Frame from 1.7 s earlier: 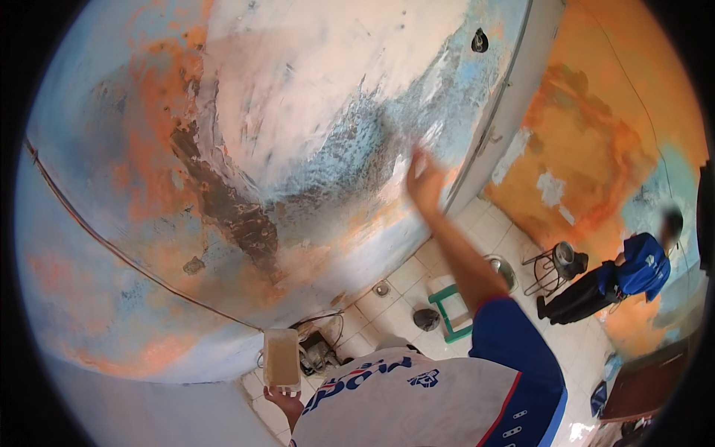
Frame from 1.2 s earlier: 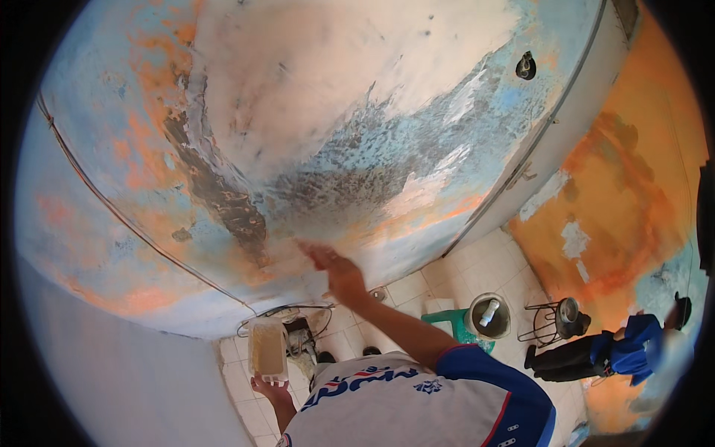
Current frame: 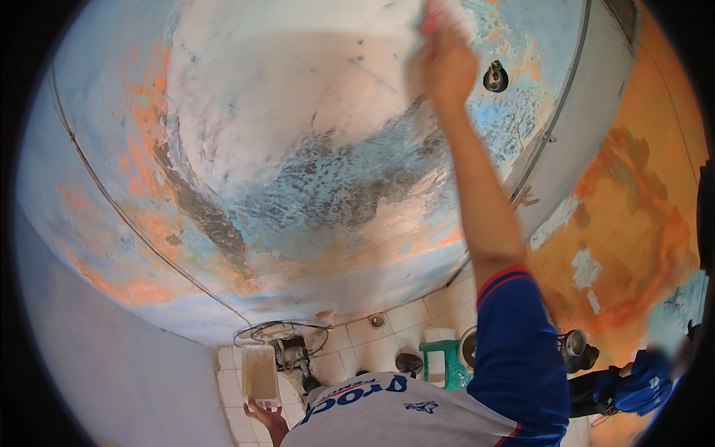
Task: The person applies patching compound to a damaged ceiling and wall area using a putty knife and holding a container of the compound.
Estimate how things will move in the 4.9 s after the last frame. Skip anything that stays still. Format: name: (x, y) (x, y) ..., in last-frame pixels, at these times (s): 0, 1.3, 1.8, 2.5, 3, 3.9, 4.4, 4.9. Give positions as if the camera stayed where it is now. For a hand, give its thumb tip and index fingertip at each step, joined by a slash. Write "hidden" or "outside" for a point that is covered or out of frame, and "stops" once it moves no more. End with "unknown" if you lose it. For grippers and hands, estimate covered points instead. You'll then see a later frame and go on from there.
rectangular plastic tub of compound: (260, 375) (268, 373) (272, 359) (271, 376) (274, 367) stops
red putty knife: (433, 18) (350, 170) (335, 145) (418, 86) (416, 125) (451, 64) (293, 277) (459, 16)
left hand: (247, 400)/(246, 403) (254, 398)/(251, 400) (258, 382)/(254, 386) (259, 400)/(255, 404) (259, 390)/(255, 394) stops
right hand: (439, 40)/(437, 27) (356, 184)/(354, 165) (338, 166)/(335, 144) (417, 116)/(421, 94) (418, 139)/(416, 124) (449, 80)/(450, 67) (302, 283)/(291, 274) (455, 27)/(457, 7)

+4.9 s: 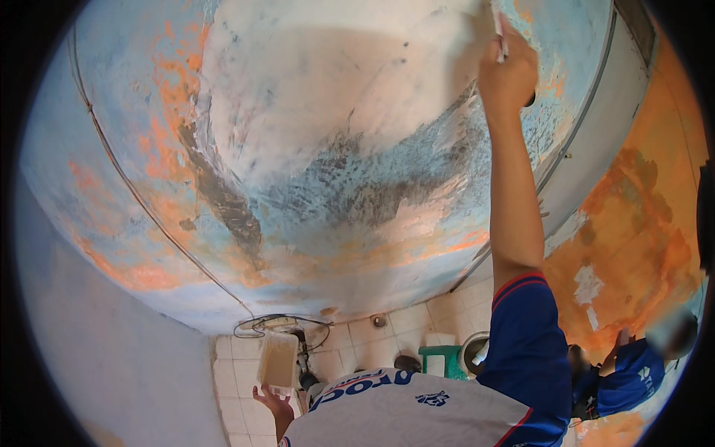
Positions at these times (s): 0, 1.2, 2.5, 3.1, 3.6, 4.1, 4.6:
red putty knife: (499, 31) (312, 228) (505, 85) (454, 150) (347, 246) (509, 66) (416, 187)
right hand: (494, 42)/(498, 23) (318, 250)/(311, 231) (500, 96)/(505, 86) (451, 156)/(451, 143) (361, 249)/(354, 241) (499, 87)/(501, 76) (416, 195)/(405, 185)

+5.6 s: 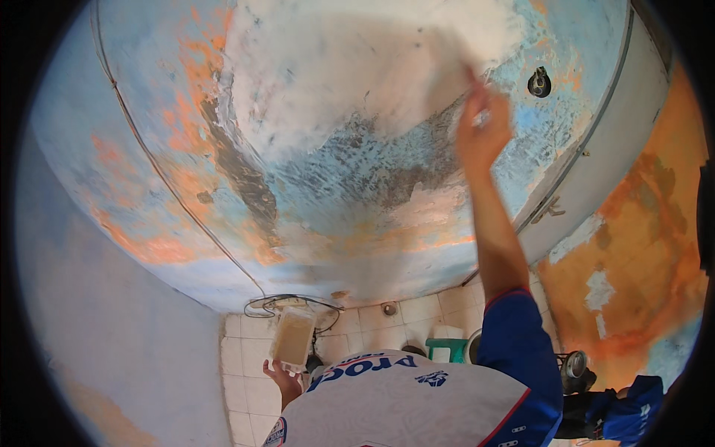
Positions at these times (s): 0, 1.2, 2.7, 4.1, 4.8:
rectangular plastic tub of compound: (293, 337) (298, 287) (416, 299) (438, 326) (382, 322)
red putty knife: (473, 80) (373, 262) (416, 297) (448, 331) (470, 277)
left hand: (273, 359)/(267, 360) (269, 298)/(262, 290) (384, 293)/(366, 262) (421, 319)/(401, 296) (347, 325)/(364, 318)
right hand: (471, 101)/(473, 88) (379, 271)/(388, 262) (424, 305)/(413, 295) (462, 331)/(452, 322) (480, 288)/(482, 268)

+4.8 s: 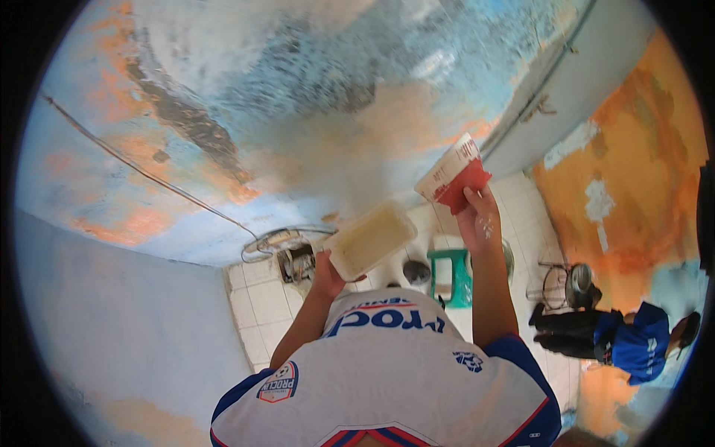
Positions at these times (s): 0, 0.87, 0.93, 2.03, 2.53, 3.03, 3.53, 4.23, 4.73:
rectangular plastic tub of compound: (370, 239) (254, 244) stops
red putty knife: (456, 177) (318, 33) (318, 38) outside (321, 58) (275, 163) (288, 106) (270, 146) (296, 43)
left hand: (332, 248)/(350, 238) (223, 262)/(238, 256) (220, 263)/(235, 256) (225, 264)/(239, 260) (228, 260)/(240, 256) (226, 261)/(239, 257) (225, 259)/(239, 255) (223, 267)/(236, 262) (227, 259)/(239, 255)
right hand: (469, 188)/(469, 166) (315, 63)/(304, 38) (311, 68)/(302, 44) (343, 22)/outside (326, 76)/(322, 53) (291, 168)/(274, 153) (297, 129)/(279, 116) (276, 156)/(257, 143) (299, 68)/(288, 42)

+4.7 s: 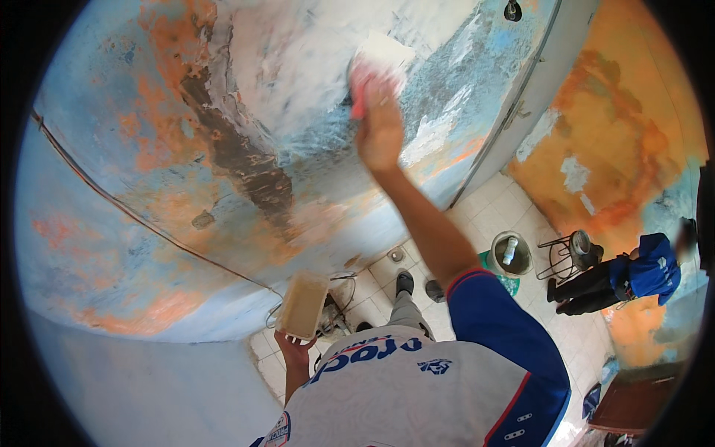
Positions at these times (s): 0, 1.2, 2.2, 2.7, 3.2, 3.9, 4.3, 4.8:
red putty knife: (374, 85) (380, 88) (438, 94) (386, 161) (323, 227) (355, 122) (427, 32) (349, 173)
right hand: (373, 110)/(371, 83) (383, 114)/(377, 88) (436, 100)/(437, 82) (397, 177)/(389, 160) (333, 236)/(319, 227) (356, 145)/(351, 121) (427, 57)/(432, 28) (360, 191)/(352, 175)

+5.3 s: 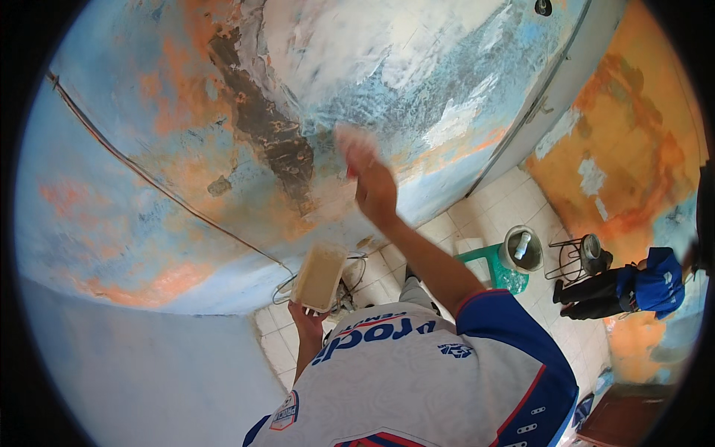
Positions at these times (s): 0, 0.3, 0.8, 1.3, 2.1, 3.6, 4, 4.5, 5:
rectangular plastic tub of compound: (320, 277) (315, 286) (317, 277) (319, 281) (371, 230) (489, 224) (479, 227) (412, 235) (336, 268)
red putty knife: (355, 149) (448, 104) (361, 200) (462, 29) (472, 173) (504, 220) (496, 228) (480, 168) (493, 105)
left hand: (294, 300)/(301, 293) (291, 310)/(296, 305) (291, 298)/(295, 292) (295, 302)/(295, 297) (340, 246)/(330, 231) (472, 228)/(444, 210) (457, 229)/(429, 220) (381, 249)/(366, 243) (308, 284)/(295, 282)
right hand: (363, 173)/(349, 158) (447, 108)/(445, 90) (373, 208)/(363, 197) (465, 53)/(465, 33) (490, 181)/(487, 166) (515, 214)/(501, 211) (506, 221)/(495, 218) (492, 173)/(482, 165) (500, 119)/(498, 106)

